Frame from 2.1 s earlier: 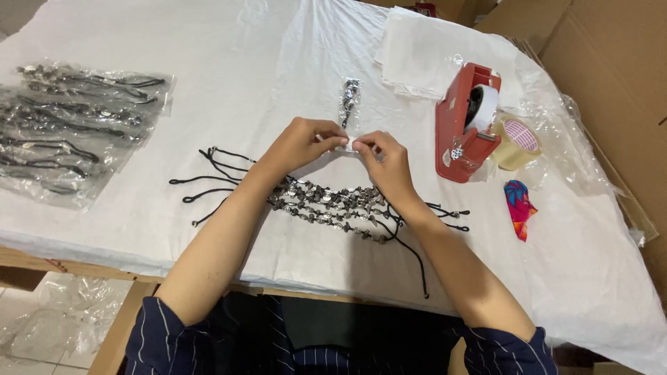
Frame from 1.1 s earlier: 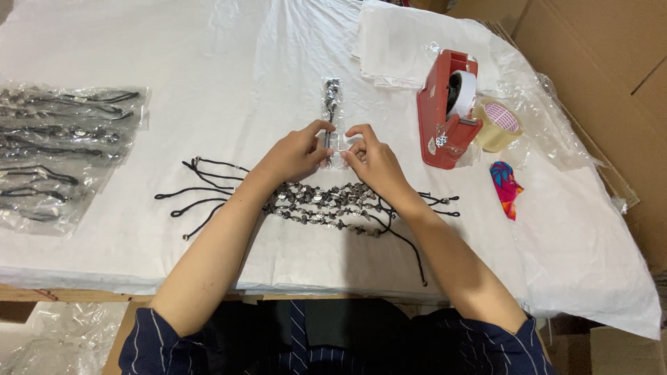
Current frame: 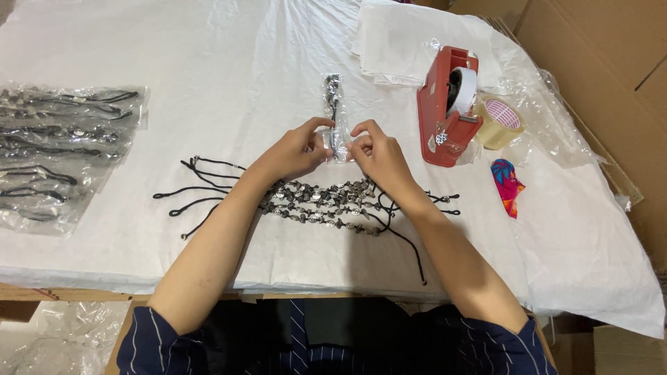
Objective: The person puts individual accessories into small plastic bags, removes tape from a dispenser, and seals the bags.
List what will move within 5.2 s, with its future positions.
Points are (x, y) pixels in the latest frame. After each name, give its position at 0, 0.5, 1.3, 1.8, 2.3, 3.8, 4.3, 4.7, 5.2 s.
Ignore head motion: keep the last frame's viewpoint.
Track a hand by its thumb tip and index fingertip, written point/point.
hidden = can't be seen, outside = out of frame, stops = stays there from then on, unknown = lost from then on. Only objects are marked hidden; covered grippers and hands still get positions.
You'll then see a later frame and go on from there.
left hand: (330, 158)/(334, 127) (328, 156)/(332, 125) (331, 153)/(336, 148) stops
right hand: (349, 148)/(352, 137) (349, 155)/(346, 139) (424, 94)/(424, 98) (466, 105)/(465, 116) (472, 104)/(472, 110) (476, 114)/(468, 127) (489, 115)/(460, 135) (472, 116)/(460, 125) (476, 116)/(463, 124)

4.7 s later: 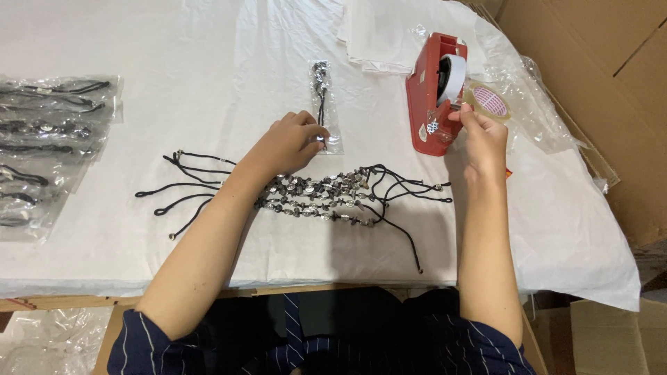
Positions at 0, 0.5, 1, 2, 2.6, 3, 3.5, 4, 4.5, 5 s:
right hand: (463, 104)/(451, 113) (467, 104)/(454, 112) (465, 115)/(442, 130) (461, 111)/(450, 126) (461, 110)/(445, 124) (462, 110)/(445, 125) (462, 112)/(447, 124) (474, 108)/(447, 123) (460, 111)/(443, 124) (434, 110)/(394, 126)

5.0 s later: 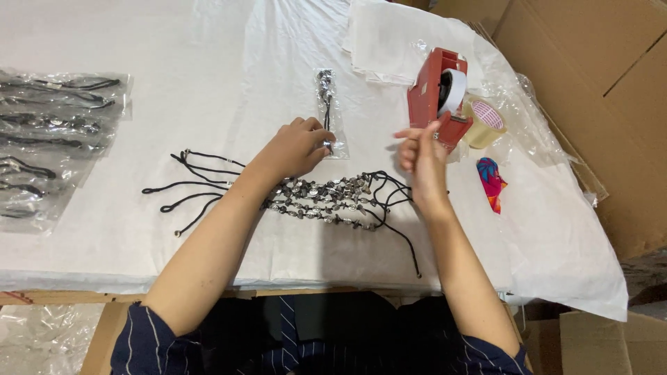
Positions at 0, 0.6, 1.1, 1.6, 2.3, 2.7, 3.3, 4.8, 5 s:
clear plastic bag with beaded necklace: (328, 112) (331, 111) (333, 114) (332, 114) (332, 115) (333, 126) stops
small piece of clear tape: (415, 131) (336, 135) hidden hidden (333, 146) (331, 155) (337, 142) (333, 149) (331, 148)
left hand: (327, 151)/(331, 139) (329, 133)/(329, 131) (340, 133)/(336, 131) (328, 141)/(326, 140) (328, 153)/(327, 152) (325, 162)/(328, 156) (327, 156)/(333, 144) (325, 155)/(332, 122) (325, 155)/(332, 123)
right hand: (436, 120)/(396, 134) (368, 124)/(336, 137) (372, 126)/(366, 104) (353, 138)/(345, 120) (354, 152)/(341, 116) (346, 143)/(342, 123) (344, 153)/(339, 137) (338, 146)/(339, 148) (339, 149)/(338, 150)

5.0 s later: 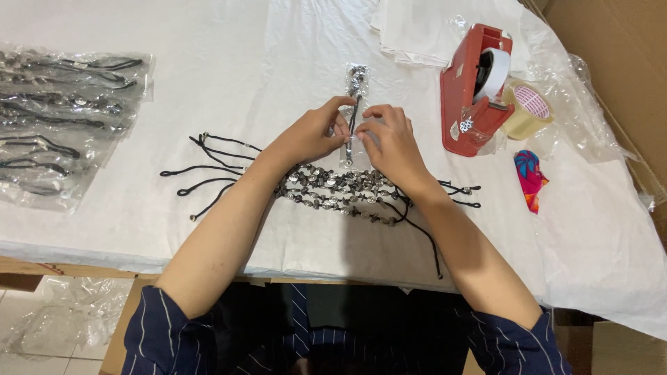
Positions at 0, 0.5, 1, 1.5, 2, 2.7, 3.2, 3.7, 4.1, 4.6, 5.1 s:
clear plastic bag with beaded necklace: (354, 116) (355, 113) (354, 110) (353, 111) (352, 113) (403, 89) (309, 71) (75, 54) outside (8, 170) hidden
left hand: (346, 142)/(354, 107) (347, 141)/(350, 135) (349, 136)/(351, 123) (348, 136)/(352, 124) (343, 134)/(348, 130) (360, 126)/(362, 131) (294, 61)/(294, 66) (61, 47)/(17, 25) (8, 124)/outside outside unknown
right hand: (361, 135)/(359, 136) (366, 141)/(363, 138) (371, 140)/(360, 137) (381, 144)/(364, 135) (371, 145)/(360, 127) (421, 90)/(404, 90) (371, 109)/(355, 105) (369, 115)/(359, 107) (362, 121)/(353, 115) (364, 123)/(355, 115) (562, 73)/(557, 63)

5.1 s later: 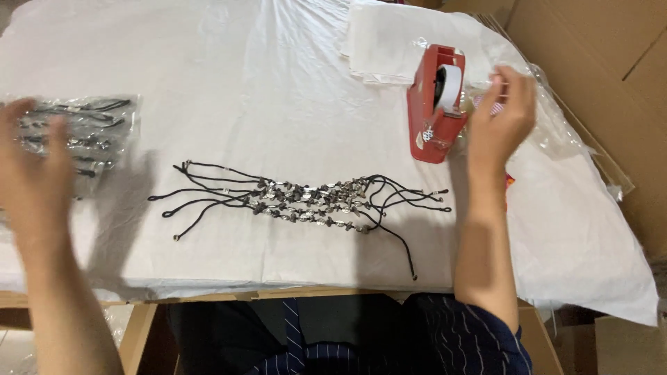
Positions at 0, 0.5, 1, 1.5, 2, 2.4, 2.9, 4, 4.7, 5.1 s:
black cord necklace with silver beads: (311, 187) (327, 193) (323, 187) (330, 145) (383, 137) (355, 145) (293, 129) (291, 140) (337, 145) (358, 141)
right hand: (496, 82)/(491, 74) (517, 119)/(531, 109) (385, 117)/(379, 110) (344, 155)/(345, 147) (398, 102)/(393, 105) (385, 120)/(388, 101) (379, 145)/(377, 146) (396, 102)/(390, 103) (448, 85)/(448, 70) (492, 83)/(495, 69)

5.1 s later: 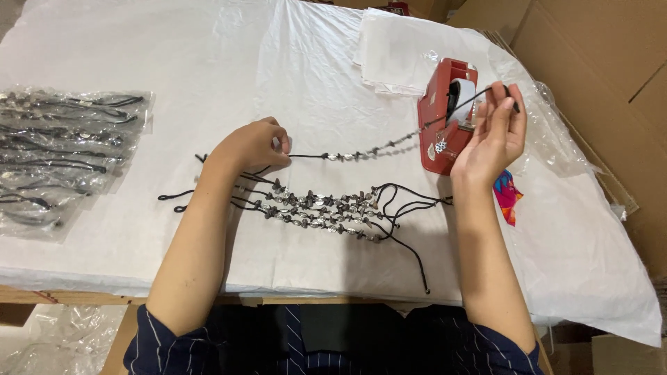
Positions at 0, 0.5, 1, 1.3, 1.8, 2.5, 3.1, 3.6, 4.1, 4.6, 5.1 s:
black cord necklace with silver beads: (373, 152) (381, 165) (376, 168) (372, 170) (369, 171) (360, 171) stops
left hand: (287, 166)/(283, 157) (299, 146)/(305, 137) (324, 128)/(330, 124) (326, 120)/(326, 107) (338, 129)/(342, 117) (354, 147)/(356, 139) (355, 141)/(356, 134) (358, 148)/(360, 141) (360, 144)/(359, 140) (361, 148)/(365, 136) (360, 148)/(362, 142)
right hand: (512, 102)/(514, 88) (501, 98)/(501, 88) (409, 120)/(406, 105) (380, 138)/(384, 121) (383, 134)/(377, 126) (364, 149)/(360, 140) (358, 155)/(361, 145) (362, 147)/(363, 142) (359, 148)/(364, 142) (365, 142)/(367, 139) (366, 141)/(367, 141)

